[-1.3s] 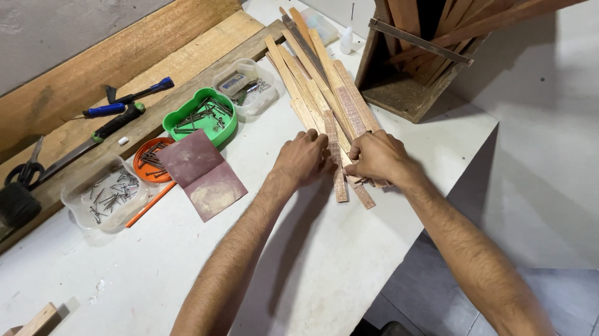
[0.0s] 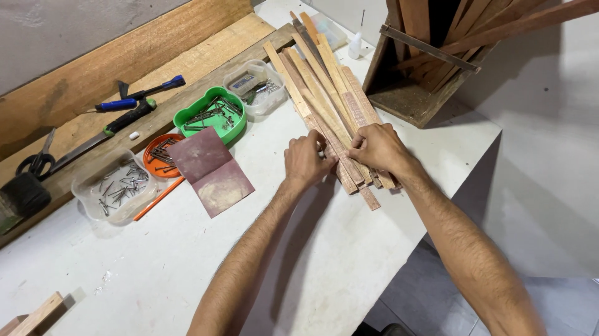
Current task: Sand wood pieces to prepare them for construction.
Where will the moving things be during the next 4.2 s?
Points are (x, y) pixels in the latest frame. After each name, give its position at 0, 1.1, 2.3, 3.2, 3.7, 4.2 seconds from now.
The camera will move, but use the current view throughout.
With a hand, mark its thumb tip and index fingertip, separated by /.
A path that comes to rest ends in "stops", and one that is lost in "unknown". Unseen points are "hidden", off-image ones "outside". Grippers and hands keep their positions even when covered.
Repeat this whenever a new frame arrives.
short light wooden strip: (335, 147) (312, 119) outside (169, 271) (171, 274) (155, 295)
left hand: (334, 159)/(324, 146) (310, 116)/(302, 113) outside (161, 292)/(149, 281) (162, 295)/(153, 289) outside
right hand: (350, 154)/(358, 146) (325, 150)/(336, 137) (50, 264)/(70, 275) (209, 254)/(204, 238) (204, 254)/(200, 245) (95, 327)/(90, 310)

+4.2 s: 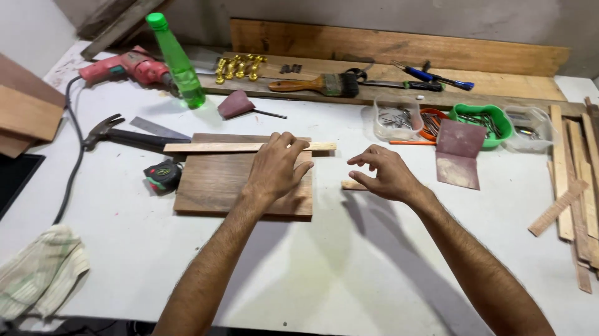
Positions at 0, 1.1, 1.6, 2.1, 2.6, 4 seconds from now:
black and green tape measure: (163, 176) (184, 184) (224, 151) (341, 146) (391, 150) (419, 175)
left hand: (311, 166)/(305, 147) (186, 196)/(168, 169) (227, 169)/(198, 131) (346, 174)/(326, 121) (406, 170)/(394, 130) (364, 162)/(358, 160)
right hand: (351, 175)/(350, 165) (195, 182)/(193, 170) (231, 129)/(217, 137) (356, 125)/(333, 131) (376, 159)/(387, 151) (410, 180)/(399, 166)

